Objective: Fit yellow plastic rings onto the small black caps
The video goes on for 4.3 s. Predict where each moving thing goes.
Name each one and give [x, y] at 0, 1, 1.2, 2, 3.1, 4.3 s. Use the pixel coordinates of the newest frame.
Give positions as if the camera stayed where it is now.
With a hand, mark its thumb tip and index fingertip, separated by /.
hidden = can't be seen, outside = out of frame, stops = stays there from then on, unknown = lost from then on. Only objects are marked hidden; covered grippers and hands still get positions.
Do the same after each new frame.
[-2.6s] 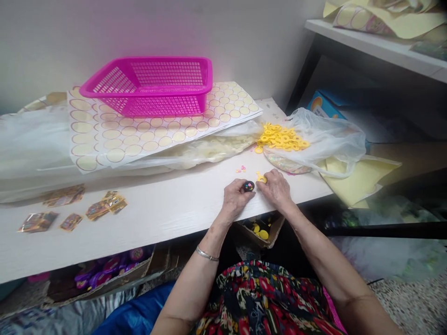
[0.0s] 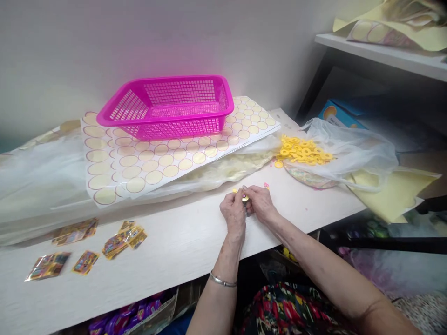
small black cap: [244, 196] [244, 195] [244, 196] [273, 230] [294, 260] [319, 275]
yellow plastic ring with lid: [244, 197] [244, 198] [244, 199] [274, 228] [300, 265] [327, 279]
left hand: [242, 190]/[244, 198] [243, 186]/[241, 198] [241, 186]/[240, 199] [284, 244]/[280, 222] [301, 277]/[305, 273] [332, 300]/[330, 269]
right hand: [242, 187]/[243, 196] [241, 188]/[245, 194] [242, 188]/[245, 195] [282, 218]/[273, 221] [307, 289]/[287, 264] [335, 300]/[306, 256]

